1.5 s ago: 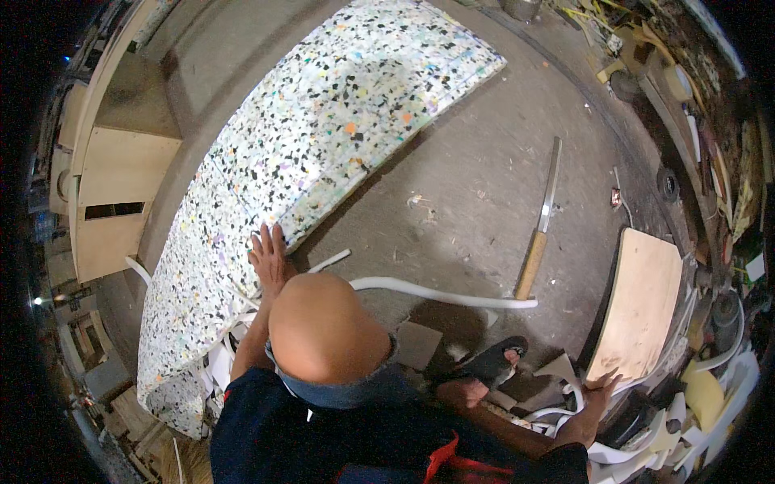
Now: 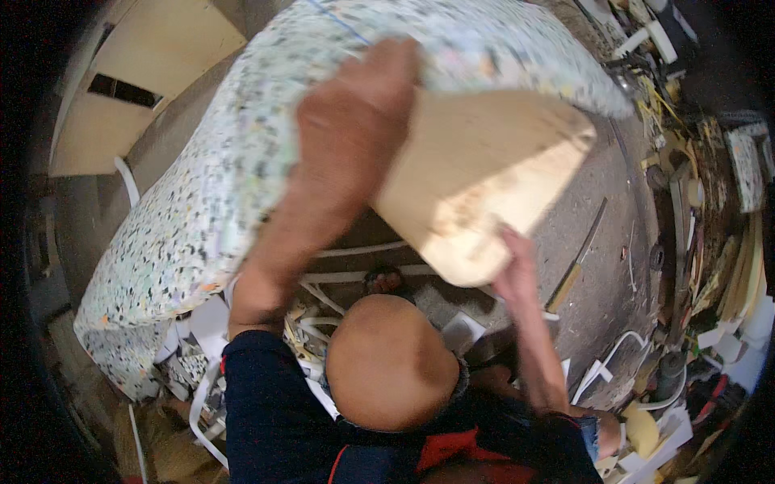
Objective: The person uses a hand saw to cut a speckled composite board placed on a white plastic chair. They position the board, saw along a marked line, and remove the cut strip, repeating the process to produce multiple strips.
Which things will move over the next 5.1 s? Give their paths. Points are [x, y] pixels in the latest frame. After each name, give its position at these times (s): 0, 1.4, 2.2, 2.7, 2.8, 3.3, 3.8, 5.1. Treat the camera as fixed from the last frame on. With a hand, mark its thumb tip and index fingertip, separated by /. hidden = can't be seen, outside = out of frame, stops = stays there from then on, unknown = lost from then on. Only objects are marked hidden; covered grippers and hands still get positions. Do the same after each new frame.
speckled foam sheet with blue lines: [260, 127] [393, 117] [376, 142] [366, 146] stops
rounded plywood board: [478, 175] [429, 207] [401, 224] stops
long wooden-handled saw knife: [578, 264] [578, 264] [595, 243] [385, 127] [376, 120] [370, 115] [369, 115] [353, 88]
left hand: [395, 97]/[389, 71] [250, 65]/[244, 68] [316, 62]/[298, 67] [323, 61]/[311, 67] stops
right hand: [500, 232]/[488, 211] [497, 182]/[511, 168] [567, 269]/[575, 265] [407, 182]/[404, 144] [398, 174]/[394, 136] [394, 163]/[387, 126] [394, 162]/[386, 127] [376, 132]/[367, 96]

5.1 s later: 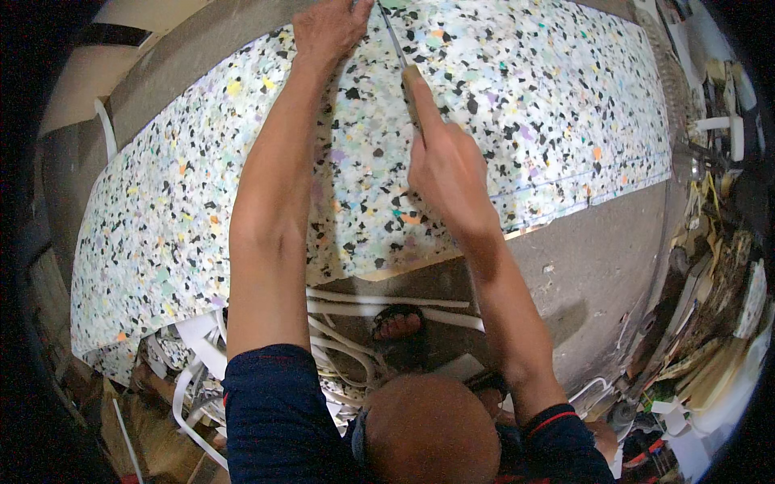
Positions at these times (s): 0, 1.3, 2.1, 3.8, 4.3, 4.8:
long wooden-handled saw knife: [407, 65] [410, 83] [439, 166] [459, 216] [463, 226] [477, 273]
left hand: outside/[343, 11] outside outside outside outside outside
right hand: [425, 139]/[424, 82] [435, 148]/[433, 94] [462, 228]/[463, 169] [463, 258]/[466, 207] [461, 277]/[467, 231] [467, 300]/[476, 260]

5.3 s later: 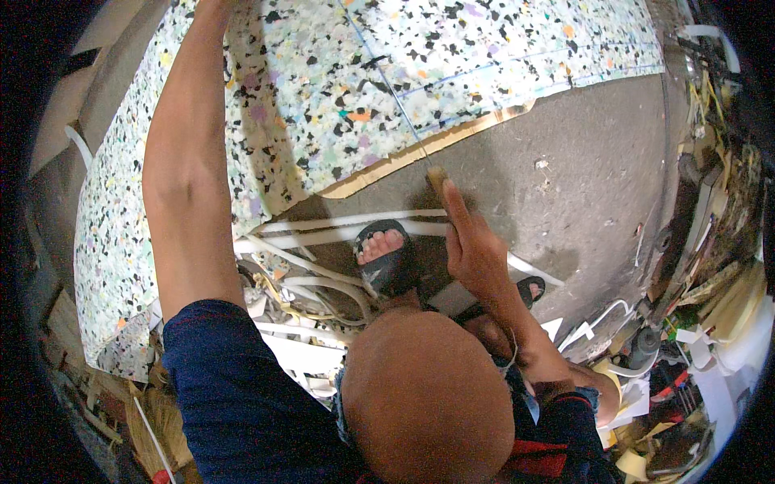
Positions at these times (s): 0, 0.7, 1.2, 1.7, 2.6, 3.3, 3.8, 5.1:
speckled foam sheet with blue lines: [345, 54] [345, 54] [345, 54] [345, 54] [345, 54] [345, 54] outside [346, 56]
speckled foam offcut panel: hidden hidden hidden hidden [193, 130] [144, 262] stops
long wooden-handled saw knife: [430, 166] [412, 132] [415, 141] [446, 213] [523, 63] [556, 66] [550, 63] [544, 55]
left hand: outside outside outside [190, 23]/[179, 34] [99, 250]/[108, 255] [308, 130]/[284, 93] [424, 45]/[409, 43] [246, 84]/[227, 69]
right hand: [451, 227]/[450, 179] [436, 202]/[434, 157] [439, 208]/[436, 171] [470, 270]/[467, 242] [507, 113]/[519, 110] [528, 112]/[536, 114] [512, 104]/[518, 101] [533, 106]/[542, 93]

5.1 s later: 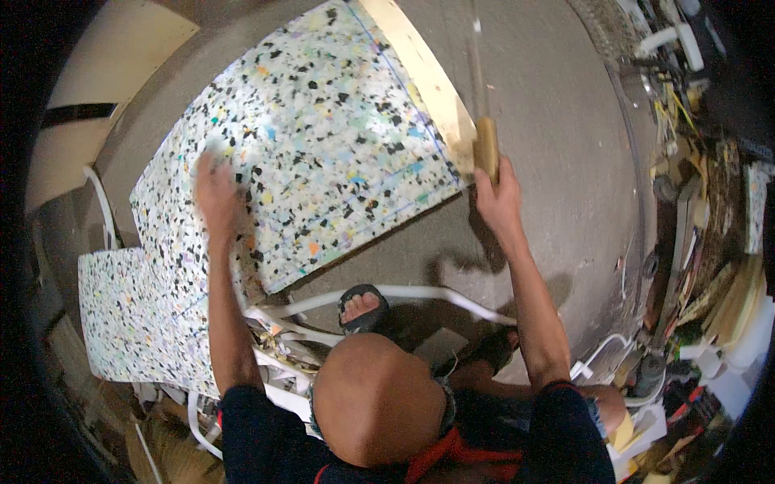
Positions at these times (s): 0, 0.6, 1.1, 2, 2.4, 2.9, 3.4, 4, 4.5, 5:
speckled foam sheet with blue lines: [309, 139] [285, 156] stops
long wooden-handled saw knife: [484, 115] [406, 81] [402, 81] [380, 49] [377, 46] [380, 46] [379, 47] [389, 60] [398, 76] [406, 88]
left hand: [224, 168]/[208, 152] [351, 30]/[339, 10] stops
right hand: [477, 170]/[488, 153] [434, 144]/[427, 105] [433, 140]/[424, 101] [406, 103]/[403, 65] [405, 104]/[398, 59] [409, 99]/[401, 61] [410, 99]/[401, 58] [422, 115]/[409, 75] [433, 133]/[420, 92] [442, 146]/[427, 105]

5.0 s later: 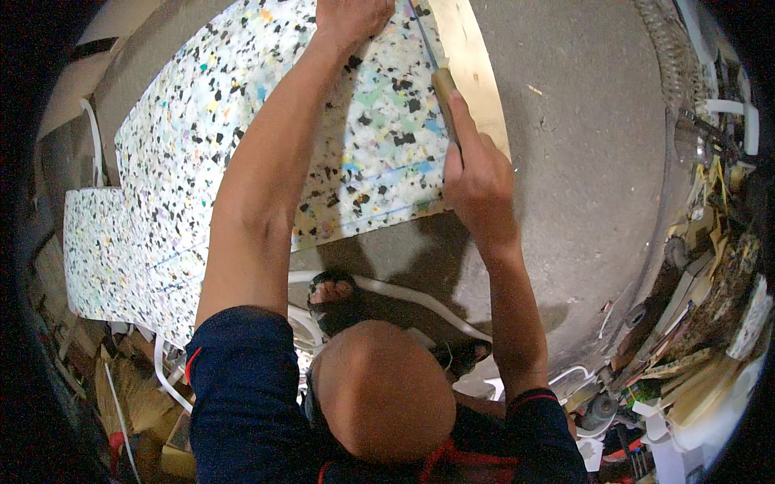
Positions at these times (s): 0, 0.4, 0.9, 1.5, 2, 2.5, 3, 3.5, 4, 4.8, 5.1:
long wooden-handled saw knife: [438, 68] [440, 73] [443, 94] [446, 114] [452, 132] [456, 155] [454, 156] [460, 176] [460, 189] [459, 237] [447, 198]
left hand: outside outside outside outside outside outside [420, 97]/[409, 55] [427, 121]/[414, 79] [438, 119]/[426, 73] [430, 118]/[414, 72] unknown
right hand: [463, 148]/[459, 95] [465, 154]/[463, 102] [462, 180]/[469, 128] [462, 199]/[465, 147] [463, 212]/[469, 166] [465, 231]/[473, 186] [465, 240]/[472, 194] [471, 256]/[476, 213] [466, 265]/[474, 224] [461, 288]/[467, 261] [455, 266]/[461, 236]

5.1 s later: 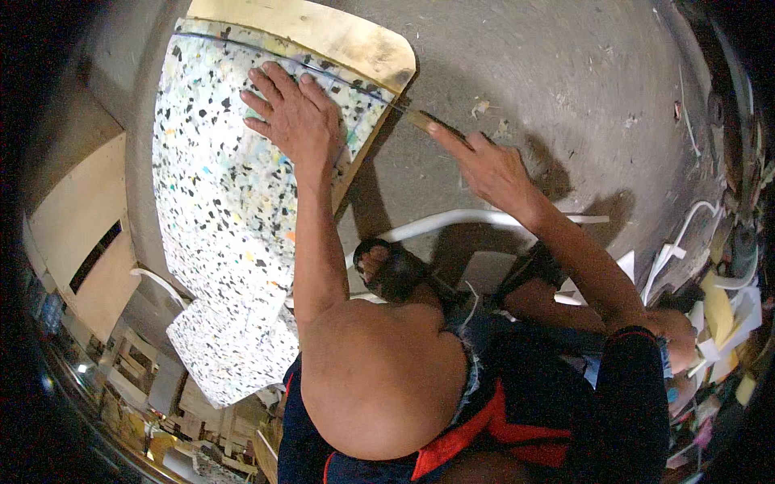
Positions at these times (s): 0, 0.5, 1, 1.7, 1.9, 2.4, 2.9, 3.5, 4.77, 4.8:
speckled foam sheet with blue lines: [242, 169] [242, 169] [242, 169] [234, 166] [222, 187] [200, 192] [235, 190] [273, 168] [239, 158] [239, 158]
long wooden-handled saw knife: [406, 113] [482, 156] [532, 123] [369, 113] [363, 96] outside [326, 14] [345, 24] [228, 62] [228, 61]
narrow speckled foam strip: [303, 56] [301, 43] [414, 66] hidden hidden hidden hidden hidden hidden hidden
right hand: [472, 166]/[446, 134] [524, 199]/[505, 173] [553, 180]/[554, 154] [350, 198]/[354, 183] [342, 190]/[350, 175] [303, 4]/[308, 1] [322, 103]/[327, 88] [389, 102]/[402, 76] [293, 86]/[246, 66] [294, 87]/[248, 66]

